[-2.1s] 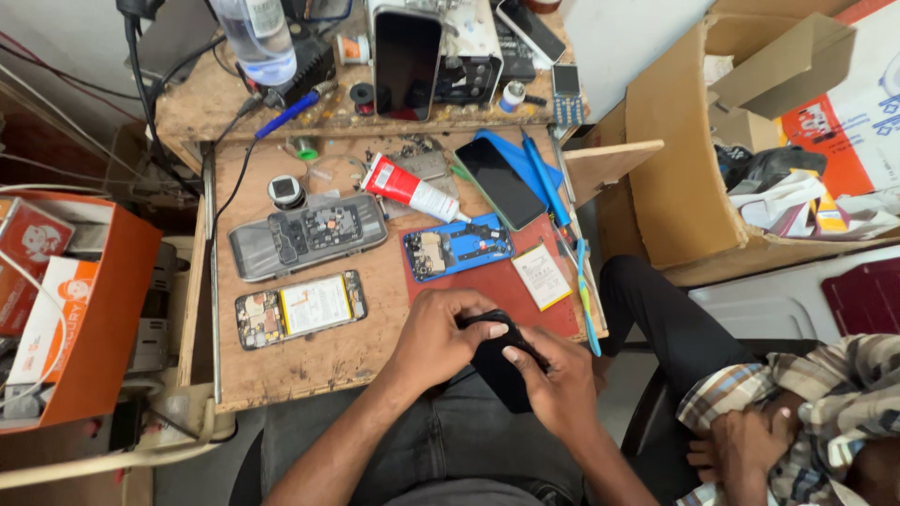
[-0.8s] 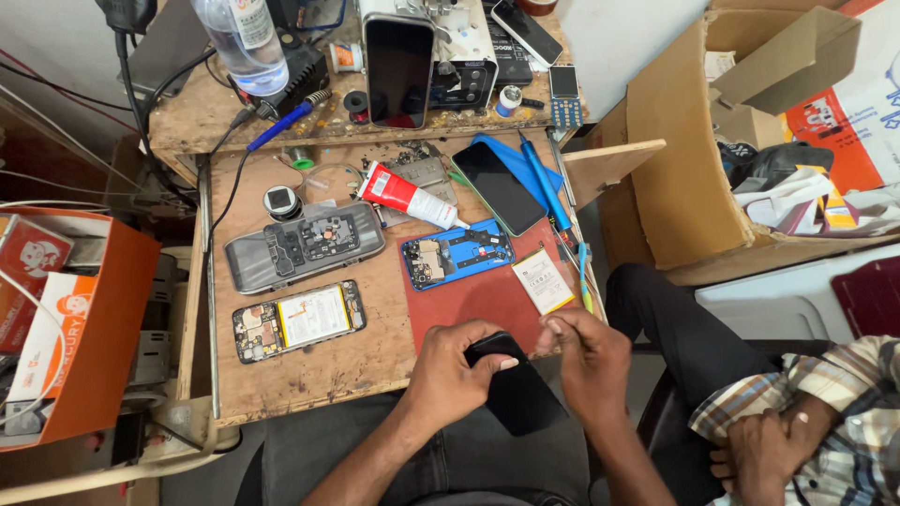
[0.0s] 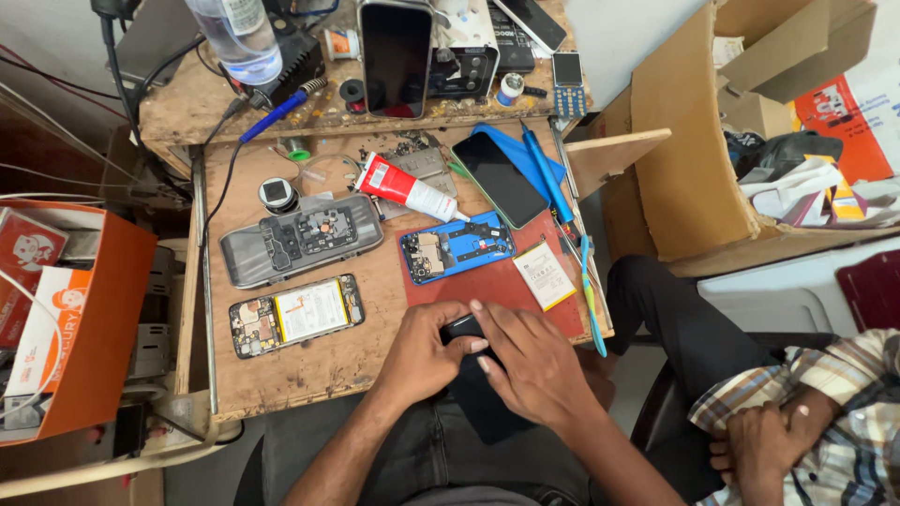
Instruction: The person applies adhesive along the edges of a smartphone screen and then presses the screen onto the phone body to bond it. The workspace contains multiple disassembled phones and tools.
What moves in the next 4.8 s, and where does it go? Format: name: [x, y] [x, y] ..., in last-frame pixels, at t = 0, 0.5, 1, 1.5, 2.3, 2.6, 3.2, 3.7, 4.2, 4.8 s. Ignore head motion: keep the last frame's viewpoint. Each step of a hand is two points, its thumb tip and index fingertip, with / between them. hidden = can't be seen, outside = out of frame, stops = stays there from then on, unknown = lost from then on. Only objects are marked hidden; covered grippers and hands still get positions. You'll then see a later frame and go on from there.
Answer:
black smartphone screen: [484, 379] [475, 390] [475, 384] [453, 326] [461, 328] stops
left hand: [479, 346]/[476, 328] [467, 354]/[469, 330] [472, 349]/[467, 338] [451, 296]/[449, 286] [453, 297]/[454, 285] [454, 296]/[455, 280] [453, 296]/[452, 282] [452, 298]/[452, 285] stops
right hand: [481, 363]/[479, 306] [464, 378]/[467, 314] [473, 382]/[477, 320] [468, 359]/[473, 298] [489, 356]/[485, 309] [456, 313]/[450, 270] [456, 318]/[452, 274] [449, 317]/[444, 268] [472, 346]/[468, 296] [502, 380]/[497, 330]

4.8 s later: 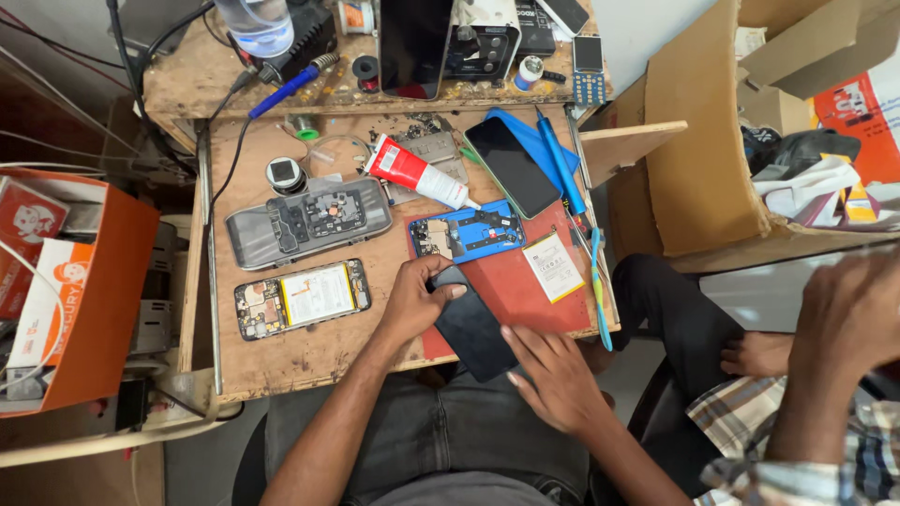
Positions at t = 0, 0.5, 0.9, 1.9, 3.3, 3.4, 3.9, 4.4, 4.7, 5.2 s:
right hand: [508, 373]/[506, 322] [495, 358]/[494, 308] [471, 329]/[472, 275] [469, 324]/[465, 271] [469, 262]/[467, 257] [467, 266]/[465, 261] [472, 268]/[466, 262] [472, 268]/[464, 262] [472, 267]/[466, 260] [483, 281]/[476, 276]

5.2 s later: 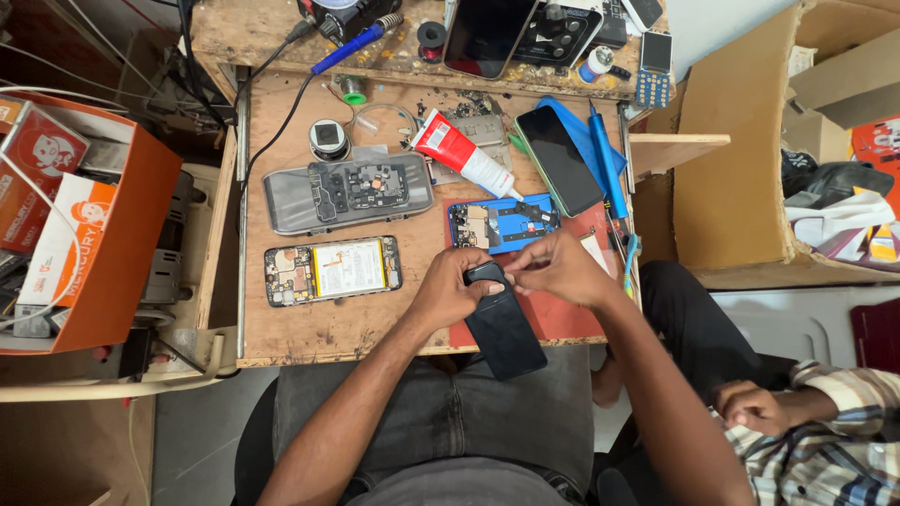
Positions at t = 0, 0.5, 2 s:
right hand: [516, 281]/[509, 274] [511, 278]/[507, 274] [534, 369]/[534, 325]

